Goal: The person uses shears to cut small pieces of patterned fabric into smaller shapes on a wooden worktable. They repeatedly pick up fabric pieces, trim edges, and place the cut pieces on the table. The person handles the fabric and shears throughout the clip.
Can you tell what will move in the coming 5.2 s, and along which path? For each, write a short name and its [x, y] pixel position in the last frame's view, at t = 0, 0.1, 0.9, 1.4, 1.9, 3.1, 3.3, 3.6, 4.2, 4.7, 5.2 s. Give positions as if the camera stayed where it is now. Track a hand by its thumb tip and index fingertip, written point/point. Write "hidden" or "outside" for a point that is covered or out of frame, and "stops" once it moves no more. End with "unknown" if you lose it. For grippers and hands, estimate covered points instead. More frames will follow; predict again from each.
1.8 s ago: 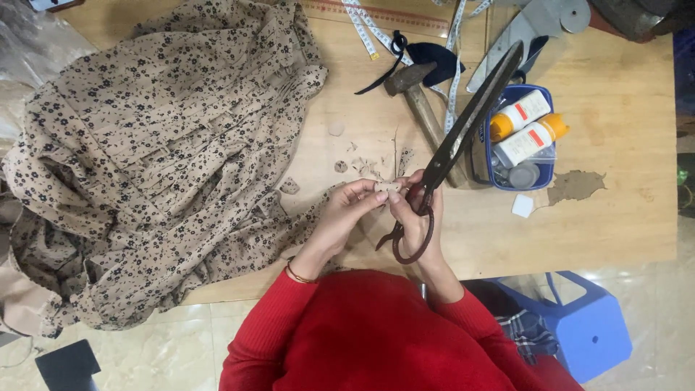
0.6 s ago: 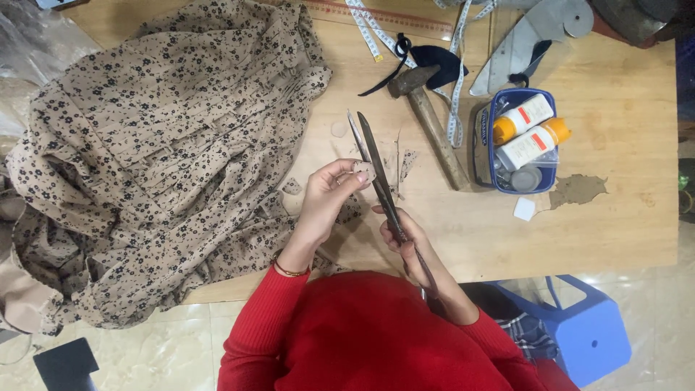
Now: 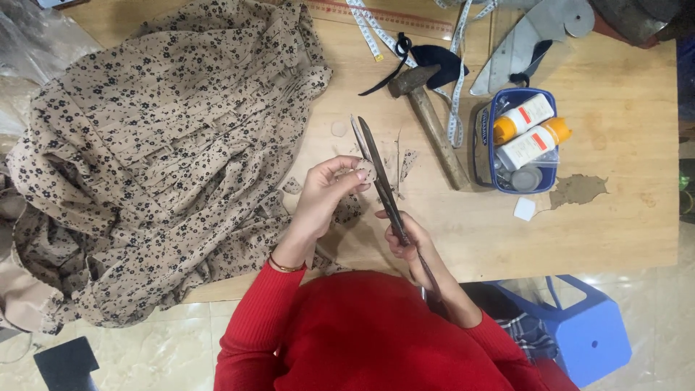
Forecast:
large tailor's shears: [389, 204] [390, 206] [430, 166] [442, 168] [391, 208] [389, 205] [389, 206] [389, 207] [389, 207] [415, 209] [439, 154]
round floral fabric cutout: [366, 172] [367, 172] [386, 196] [386, 187] [368, 171] [367, 173] [367, 174] [365, 176] [364, 179] [377, 168] [386, 181]
left hand: [365, 173]/[365, 169] [366, 175]/[366, 170] [383, 212]/[381, 207] [390, 195]/[392, 190] [368, 177]/[369, 171] [365, 178]/[367, 173] [364, 179]/[366, 174] [362, 178]/[364, 178] [357, 179]/[362, 182] [374, 172]/[378, 166] [386, 185]/[386, 177]
right hand: [412, 252]/[378, 217] [414, 254]/[379, 218] [389, 200]/[405, 182] [400, 194]/[412, 176] [418, 250]/[376, 205] [414, 254]/[379, 219] [414, 256]/[381, 221] [413, 258]/[382, 222] [402, 254]/[385, 226] [407, 244]/[397, 221] [388, 183]/[407, 168]

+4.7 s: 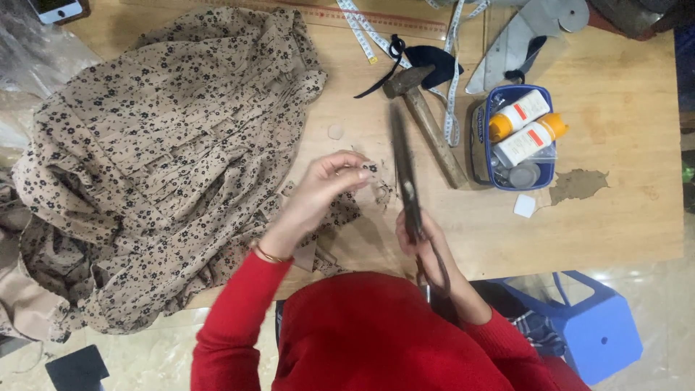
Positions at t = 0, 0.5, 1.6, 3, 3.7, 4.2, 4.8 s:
large tailor's shears: [412, 209] [431, 154] [384, 199] [380, 199] [433, 153] [423, 156] [392, 183]
round floral fabric cutout: [371, 169] [380, 182] [357, 164] [355, 172] [380, 175] [380, 179] [355, 162]
left hand: [368, 173]/[372, 167] [380, 186]/[381, 179] [355, 169]/[357, 164] [353, 173]/[354, 172] [380, 177]/[379, 177] [386, 187]/[381, 166] [356, 166]/[360, 161]
right hand: [405, 244]/[394, 221] [382, 184]/[400, 169] [414, 245]/[370, 204] [407, 250]/[376, 219] [386, 183]/[401, 165] [384, 182]/[401, 164] [416, 217]/[380, 184]

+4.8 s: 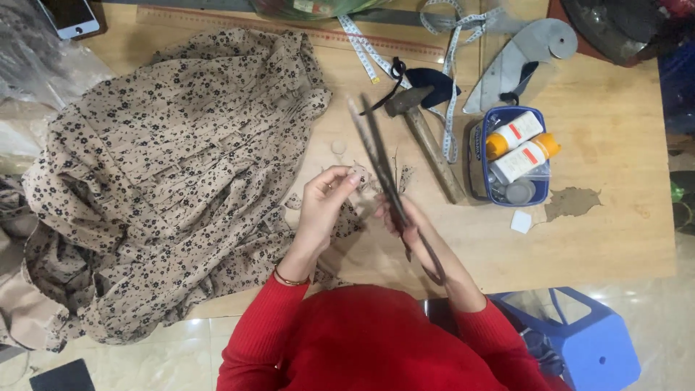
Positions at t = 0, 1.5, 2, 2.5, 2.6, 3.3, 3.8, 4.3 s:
large tailor's shears: [392, 195] [388, 206] [411, 180] [382, 208] [380, 203] [380, 201] [380, 200] [388, 200]
round floral fabric cutout: [357, 175] [348, 172] [355, 167] [351, 163] [356, 164] [360, 160] stops
left hand: [358, 179]/[362, 174] [347, 173]/[351, 170] [354, 171]/[355, 170] [349, 170]/[348, 168] [355, 171]/[354, 171] [360, 169]/[361, 169] stops
right hand: [416, 228]/[381, 196] [420, 243]/[382, 223] [392, 208]/[393, 196] [397, 240]/[371, 212] [394, 233]/[369, 206] [385, 237]/[367, 202] [389, 240]/[371, 214] [407, 235]/[376, 216]

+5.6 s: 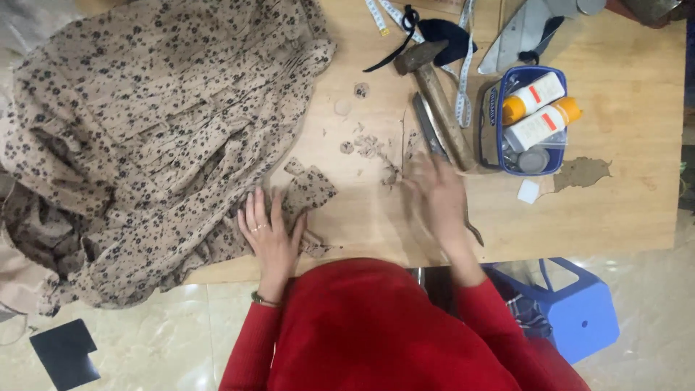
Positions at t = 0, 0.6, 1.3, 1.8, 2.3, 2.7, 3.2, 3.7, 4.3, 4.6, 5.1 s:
round floral fabric cutout: [362, 90] [362, 90] [362, 90] [362, 90] [362, 90] [362, 90] [359, 99] [320, 151] [314, 163] [313, 162] [320, 161]
small floral fabric circle: [346, 148] [346, 148] [346, 148] [328, 168] [327, 166] [328, 166] [347, 157] stops
plain beige disc: [342, 108] [342, 108] [342, 113] [326, 166] [323, 163] [324, 162] [300, 156] [312, 152] [316, 157] stops
floral fabric offcut with beige reverse: [301, 203] [200, 211] [195, 238] stops
left hand: [305, 214]/[279, 195] [120, 176]/[122, 162] [295, 204]/[298, 193] [322, 166]/[326, 162] [320, 162]/[330, 159] [320, 159]/[330, 157] [294, 158]/[299, 157] [303, 155]/[306, 150] [307, 160]/[311, 156] [304, 159]/[307, 154] [307, 162]/[308, 159]
right hand: [403, 181]/[420, 156] [375, 157]/[384, 132] [338, 119]/[343, 117] [327, 170]/[327, 162] [321, 176]/[326, 163] [322, 172]/[327, 159] [363, 110]/[363, 106] [328, 158]/[332, 152] [327, 168]/[328, 165] [326, 166]/[329, 163] [333, 167]/[336, 164]

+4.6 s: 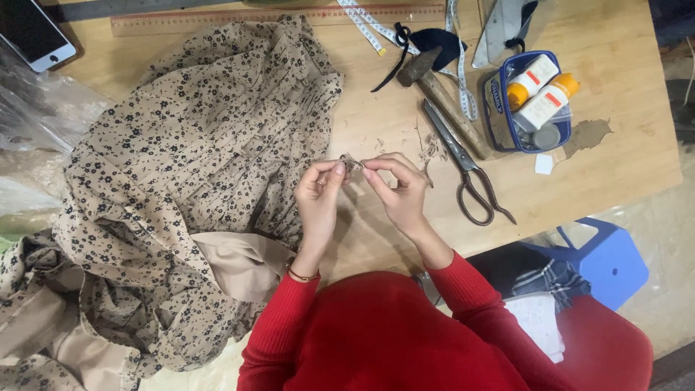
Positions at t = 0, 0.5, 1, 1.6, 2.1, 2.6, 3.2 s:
round floral fabric cutout: [354, 166] [361, 163] [357, 188] [371, 117] stops
small floral fabric circle: [371, 159] [371, 159] [371, 159] [374, 164] [364, 184] stops
left hand: [337, 167]/[337, 162] [342, 169]/[342, 166] [353, 196]/[351, 191] [353, 203]/[352, 192] [361, 191]/[359, 182] [356, 187]/[357, 183] [356, 188]/[359, 184]
right hand: [362, 168]/[365, 165] [367, 169]/[370, 166] [351, 196]/[352, 187] [368, 171]/[374, 166] [364, 181]/[361, 181] [363, 190]/[360, 181] [359, 192]/[359, 183]

